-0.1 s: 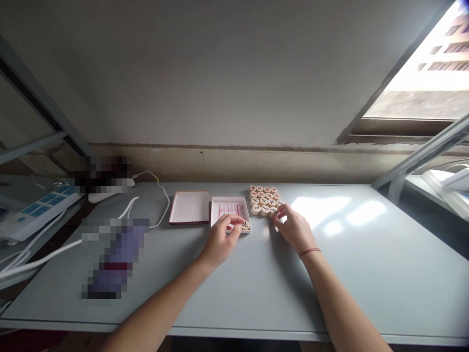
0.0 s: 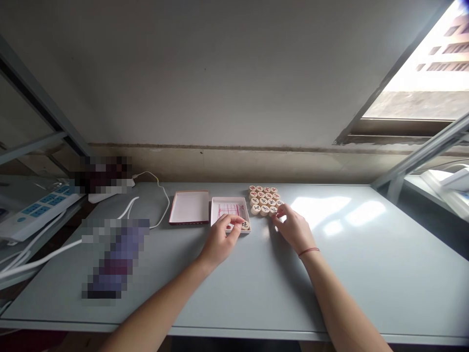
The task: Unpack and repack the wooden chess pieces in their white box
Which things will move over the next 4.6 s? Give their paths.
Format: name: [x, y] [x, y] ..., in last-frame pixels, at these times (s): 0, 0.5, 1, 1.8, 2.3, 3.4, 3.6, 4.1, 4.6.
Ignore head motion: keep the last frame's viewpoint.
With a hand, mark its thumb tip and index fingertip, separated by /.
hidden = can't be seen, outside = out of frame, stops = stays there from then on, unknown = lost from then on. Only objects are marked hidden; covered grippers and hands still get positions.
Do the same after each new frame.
stack of round wooden chess pieces: [246, 226] hidden hidden [239, 221] [245, 224] [282, 219] [283, 218] [281, 214] [279, 213]
left hand: [239, 224]/[244, 224] [242, 225]/[244, 219] [246, 226]/[252, 218] [241, 223]/[246, 212] [250, 229]/[250, 214] [250, 235]/[252, 221] [249, 234]/[252, 222] [234, 231]/[236, 224] [228, 235]/[231, 235]
right hand: [276, 216]/[279, 215] [251, 225]/[243, 221] [252, 227]/[245, 221] [289, 213]/[290, 213] [267, 215]/[267, 216] [279, 219]/[281, 216] [280, 218]/[280, 213] [281, 216]/[284, 213] [234, 218]/[226, 215]

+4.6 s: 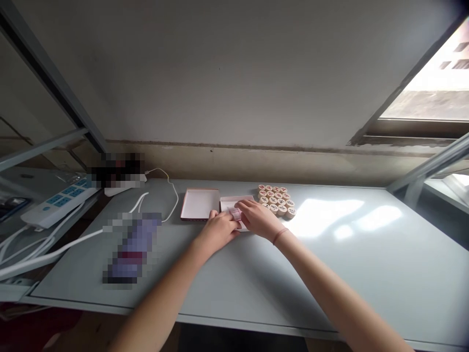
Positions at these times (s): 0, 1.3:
folded paper chessboard with red lines: [236, 212] [283, 231]
right hand: [244, 215]/[236, 212] [283, 241]/[280, 230]

